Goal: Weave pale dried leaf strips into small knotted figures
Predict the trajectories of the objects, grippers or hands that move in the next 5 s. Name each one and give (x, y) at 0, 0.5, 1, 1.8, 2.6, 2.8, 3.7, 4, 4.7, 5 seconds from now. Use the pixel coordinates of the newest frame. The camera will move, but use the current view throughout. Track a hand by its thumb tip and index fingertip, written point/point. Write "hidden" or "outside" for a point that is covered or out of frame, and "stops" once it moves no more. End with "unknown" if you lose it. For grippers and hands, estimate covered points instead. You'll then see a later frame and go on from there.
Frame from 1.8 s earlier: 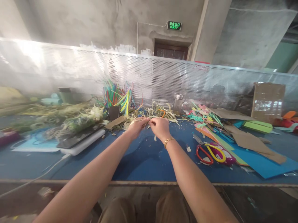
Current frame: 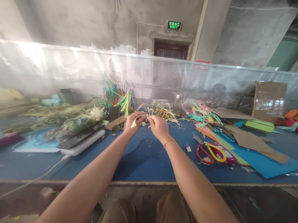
right hand: (150, 119)/(147, 120) (148, 120)/(146, 123) (147, 121)/(146, 123) (156, 116)/(153, 114) (150, 118)/(151, 118) (151, 117)/(153, 118) (152, 118)/(151, 119) (151, 118)/(152, 119) (151, 119)/(154, 118) (151, 118)/(154, 118)

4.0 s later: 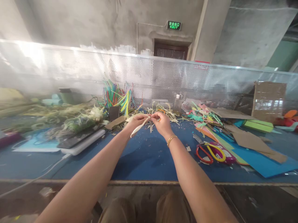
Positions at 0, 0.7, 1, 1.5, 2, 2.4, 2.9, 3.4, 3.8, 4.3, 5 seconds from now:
pale dried leaf strip knot: (149, 118) (149, 120) (149, 119) (150, 119) (150, 118) (149, 117) (147, 116) (147, 116) (142, 113) (146, 116) (148, 117)
left hand: (150, 119)/(150, 118) (150, 121)/(151, 116) (149, 119)/(149, 118) (149, 119)/(148, 119) (150, 118)/(148, 119) (150, 118)/(150, 118) (147, 116)/(148, 116) (146, 116)/(147, 117) (143, 113)/(142, 117) (145, 116)/(146, 119) (148, 118)/(147, 119)

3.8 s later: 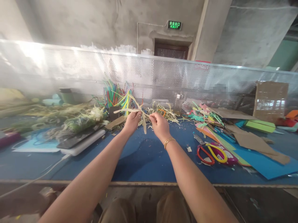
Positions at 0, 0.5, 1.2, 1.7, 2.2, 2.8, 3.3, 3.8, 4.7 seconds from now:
pale dried leaf strip knot: (142, 113) (147, 116) (148, 117) (148, 117) (149, 116) (146, 119) (146, 119) (149, 116) (151, 117)
left hand: (143, 113)/(142, 117) (145, 116)/(146, 119) (148, 118)/(147, 119) (149, 118)/(149, 118) (149, 118)/(149, 118) (147, 117)/(145, 119) (147, 116)/(144, 118) (148, 117)/(146, 119) (151, 123)/(150, 120)

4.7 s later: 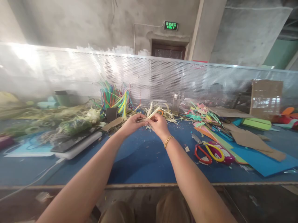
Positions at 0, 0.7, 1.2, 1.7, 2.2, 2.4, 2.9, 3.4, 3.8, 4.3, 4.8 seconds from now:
pale dried leaf strip knot: (148, 118) (146, 119) (147, 118) (147, 118) (145, 119) (143, 119) (141, 120) (144, 118) stops
left hand: (148, 123)/(147, 120) (145, 126)/(146, 122) (147, 120)/(146, 120) (147, 120)/(147, 121) (145, 118)/(143, 122) (143, 118)/(141, 121) (142, 118)/(142, 120) (144, 118)/(143, 119) (145, 122)/(145, 121) (146, 121)/(144, 123) (146, 120)/(144, 124)
right hand: (146, 119)/(148, 120) (145, 121)/(146, 122) (147, 118)/(148, 119) (148, 117)/(149, 119) (148, 118)/(154, 114) (151, 116)/(154, 106) (144, 123)/(141, 119) (146, 118)/(146, 120) (145, 119)/(147, 124) (146, 118)/(148, 119) (148, 119)/(146, 119)

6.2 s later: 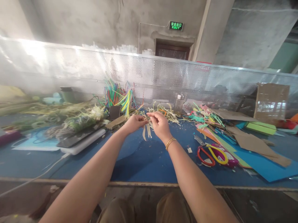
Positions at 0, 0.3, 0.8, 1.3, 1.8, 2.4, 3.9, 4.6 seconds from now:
left hand: (150, 123)/(144, 126) (147, 119)/(144, 123) (146, 121)/(141, 125) (147, 121)/(142, 126) (144, 119)/(140, 123) (145, 120)/(141, 124) (149, 124)/(144, 127) (149, 124)/(146, 121)
right hand: (153, 117)/(147, 115) (154, 120)/(150, 115) (151, 115)/(151, 114) (156, 115)/(151, 114) (148, 124)/(145, 120) (158, 119)/(153, 115) (153, 115)/(149, 117) (148, 123)/(148, 124)

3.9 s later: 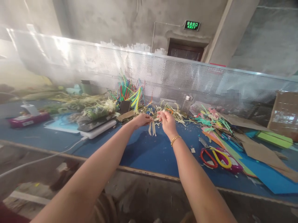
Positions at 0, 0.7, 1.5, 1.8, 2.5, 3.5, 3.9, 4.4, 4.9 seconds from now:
pale dried leaf strip knot: (153, 121) (154, 120) (155, 122) (155, 122) (155, 122) (155, 121) (156, 122) (155, 119) (159, 117)
left hand: (155, 120)/(151, 123) (156, 120)/(153, 117) (156, 121)/(155, 121) (157, 121)/(155, 119) (157, 124)/(156, 122) (158, 123)/(156, 121) (157, 122)/(155, 121) (149, 115)/(148, 115) (159, 117)/(159, 119)
right hand: (161, 112)/(156, 114) (155, 119)/(155, 121) (158, 121)/(157, 123) (158, 121)/(158, 123) (157, 120)/(157, 122) (157, 120)/(158, 121) (157, 122)/(158, 122) (159, 121)/(159, 120) (161, 117)/(162, 117)

